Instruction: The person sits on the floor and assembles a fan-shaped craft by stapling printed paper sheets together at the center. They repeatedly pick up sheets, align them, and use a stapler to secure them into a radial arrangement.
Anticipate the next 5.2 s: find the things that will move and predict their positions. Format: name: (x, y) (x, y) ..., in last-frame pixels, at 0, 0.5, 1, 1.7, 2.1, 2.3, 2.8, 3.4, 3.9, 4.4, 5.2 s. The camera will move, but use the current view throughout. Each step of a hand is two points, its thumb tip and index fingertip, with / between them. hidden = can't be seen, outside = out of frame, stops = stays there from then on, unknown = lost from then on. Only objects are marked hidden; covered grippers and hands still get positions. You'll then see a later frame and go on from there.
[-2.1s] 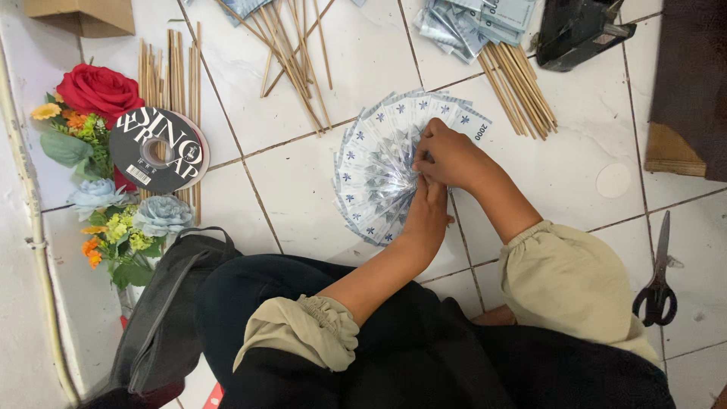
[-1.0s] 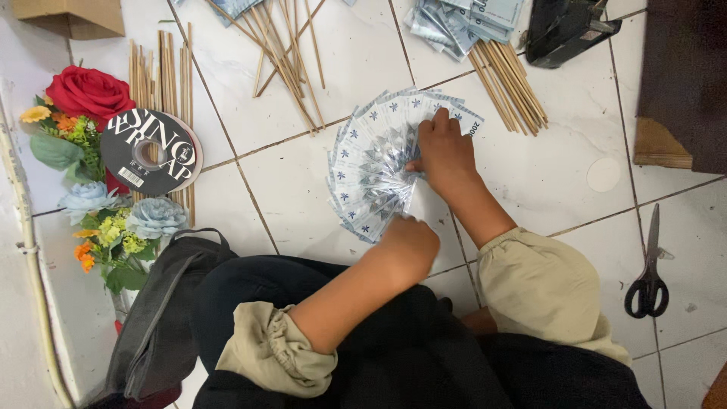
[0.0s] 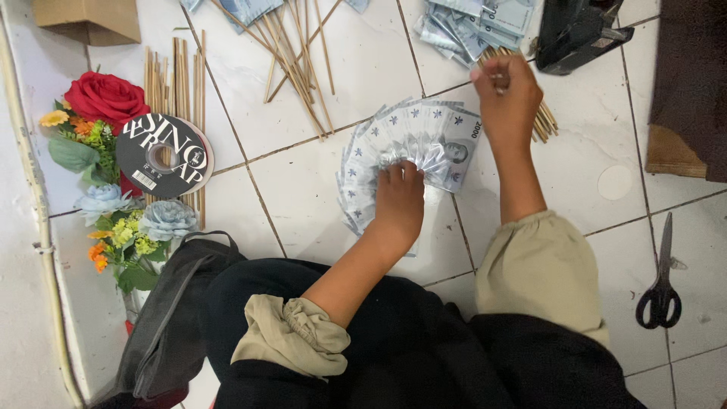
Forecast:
fan of banknotes: (398, 166) (397, 171) (410, 189) stops
2000 banknote in clear sleeve: hidden (487, 17) (451, 145) stops
left hand: (413, 194)/(413, 171) (417, 211)/(420, 194) (413, 180)/(417, 175) (407, 184)/(426, 158) (416, 178)/(428, 157) (418, 179)/(428, 157) (416, 182)/(426, 159) (422, 181)/(427, 156) (421, 178)/(429, 137) (421, 178)/(428, 136) (422, 178)/(426, 132)
right hand: (475, 71)/(485, 69) (479, 36)/(501, 30) (454, 180)/(461, 157) (440, 174)/(457, 154) (438, 176)/(457, 155) (438, 175)/(456, 154) (436, 176)/(456, 155) (436, 176)/(456, 158) (637, 25)/(642, 19) (617, 13)/(625, 16) (624, 67)/(629, 66)

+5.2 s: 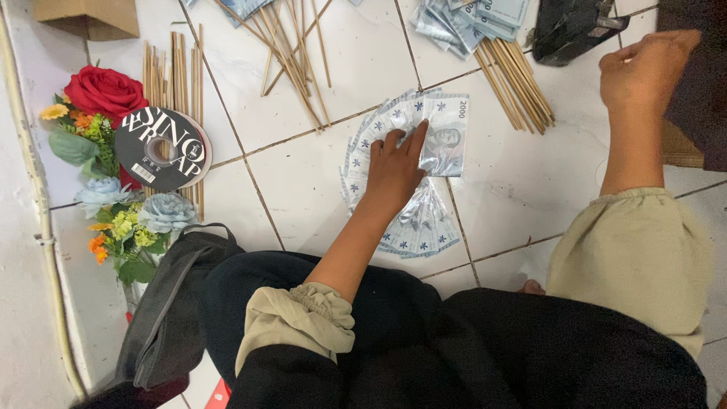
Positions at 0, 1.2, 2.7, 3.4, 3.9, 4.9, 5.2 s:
2000 banknote in clear sleeve: (444, 135) (445, 132) (421, 123) hidden hidden hidden hidden
2000 banknote in clear sleeve: hidden hidden (515, 2) (434, 123) (425, 117) stops
left hand: (421, 170)/(423, 124) (421, 172)/(421, 118) (405, 159)/(404, 138) (415, 166)/(400, 136) (397, 160)/(397, 133) (418, 161)/(413, 130) (417, 162)/(411, 131)
right hand: (623, 56)/(628, 54) (419, 164)/(427, 157) (527, 31)/(535, 27) (452, 153)/(473, 128) (436, 149)/(442, 131) stops

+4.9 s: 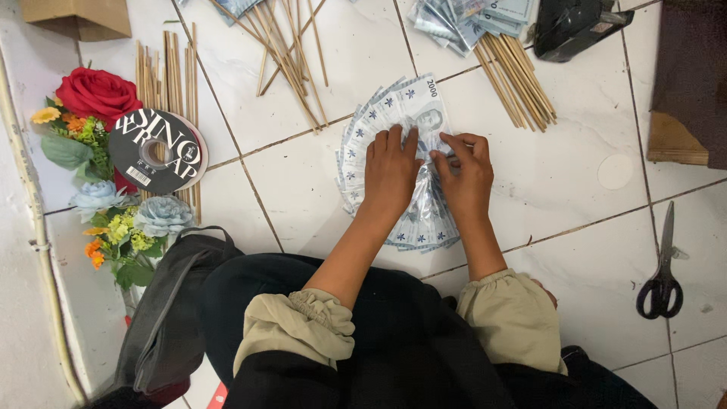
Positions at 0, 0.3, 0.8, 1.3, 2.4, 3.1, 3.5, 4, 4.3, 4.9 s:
left hand: (418, 162)/(413, 131) (418, 163)/(412, 131) (417, 163)/(412, 134) (415, 164)/(411, 131) (409, 166)/(411, 132) (408, 167)/(412, 124) (411, 167)/(412, 117) (413, 171)/(411, 114) (414, 171)/(410, 113) (412, 170)/(407, 108)
right hand: (434, 152)/(443, 136) (435, 153)/(443, 135) (435, 154)/(443, 137) (426, 157)/(443, 136) outside/(640, 8) (609, 33)/(615, 41) (605, 42)/(610, 45) (424, 154)/(425, 148) (420, 154)/(420, 154) (418, 156)/(415, 150)

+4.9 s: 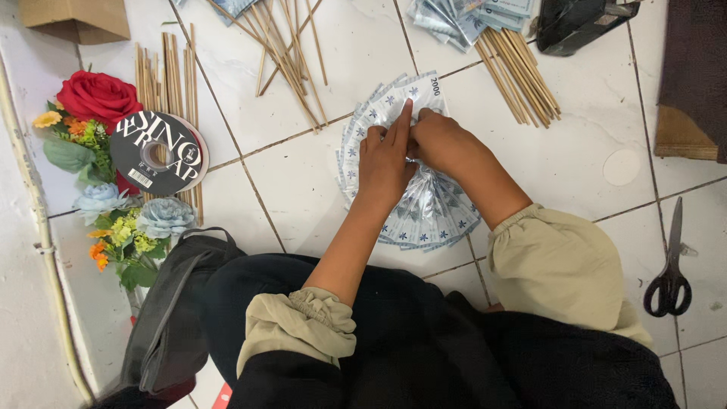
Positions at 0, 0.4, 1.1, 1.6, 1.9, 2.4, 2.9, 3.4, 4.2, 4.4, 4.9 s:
2000 banknote in clear sleeve: (428, 115) (426, 114) (427, 114) (427, 116) (427, 118) (427, 116) (413, 94) hidden hidden hidden hidden
2000 banknote in clear sleeve: hidden hidden hidden hidden outside (518, 29) (441, 139) (435, 123) stops
left hand: (412, 168)/(406, 106) (409, 165)/(399, 101) (410, 166)/(400, 101) (411, 168)/(406, 102) (409, 162)/(417, 129) (422, 174)/(415, 126) (422, 185)/(410, 134) (424, 184)/(404, 130) (419, 163)/(417, 133) stops
right hand: (418, 153)/(415, 148) (420, 148)/(418, 130) (421, 146)/(418, 127) (446, 132)/(453, 116) (452, 26)/(481, 5) (539, 81)/(546, 80) (462, 171)/(465, 160) (438, 161)/(444, 146) (434, 159)/(448, 143) (429, 158)/(435, 125) (426, 159)/(418, 113)

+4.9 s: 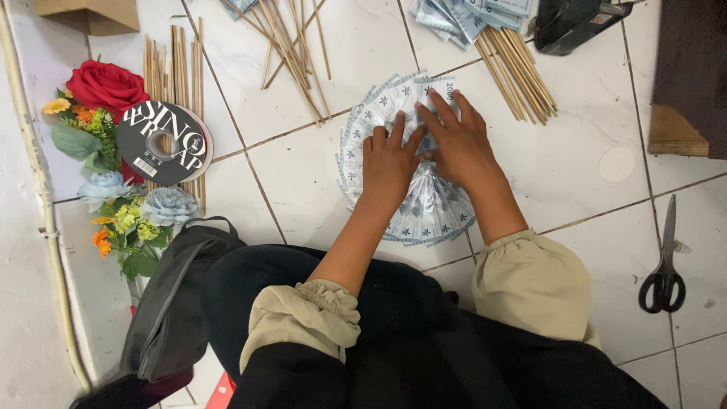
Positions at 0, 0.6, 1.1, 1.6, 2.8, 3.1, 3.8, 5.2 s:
left hand: (419, 157)/(421, 125) (416, 159)/(417, 125) (416, 158)/(416, 125) (409, 153)/(417, 127) (407, 151)/(415, 127) (405, 151)/(413, 127) (409, 155)/(416, 127) (407, 157)/(417, 125)
right hand: (429, 154)/(422, 108) (428, 151)/(421, 105) (427, 152)/(421, 108) (426, 156)/(421, 108) (626, 5)/outside (539, 41)/(530, 30) (420, 152)/(422, 122) (421, 155)/(419, 103)

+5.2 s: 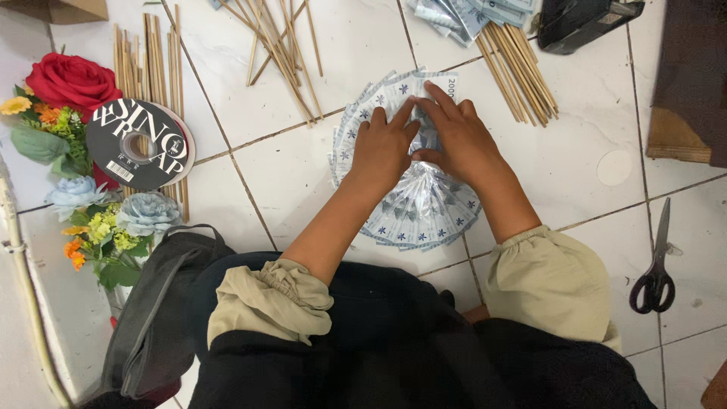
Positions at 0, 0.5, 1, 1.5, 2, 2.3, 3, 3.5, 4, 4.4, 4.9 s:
right hand: (419, 158)/(418, 103) (557, 47)/(574, 20) outside outside (630, 20)/(631, 19) (618, 27)/(611, 38) (439, 147)/(440, 139) (410, 150)/(411, 142) (409, 150)/(411, 143) (410, 152)/(420, 130) (413, 149)/(435, 129)

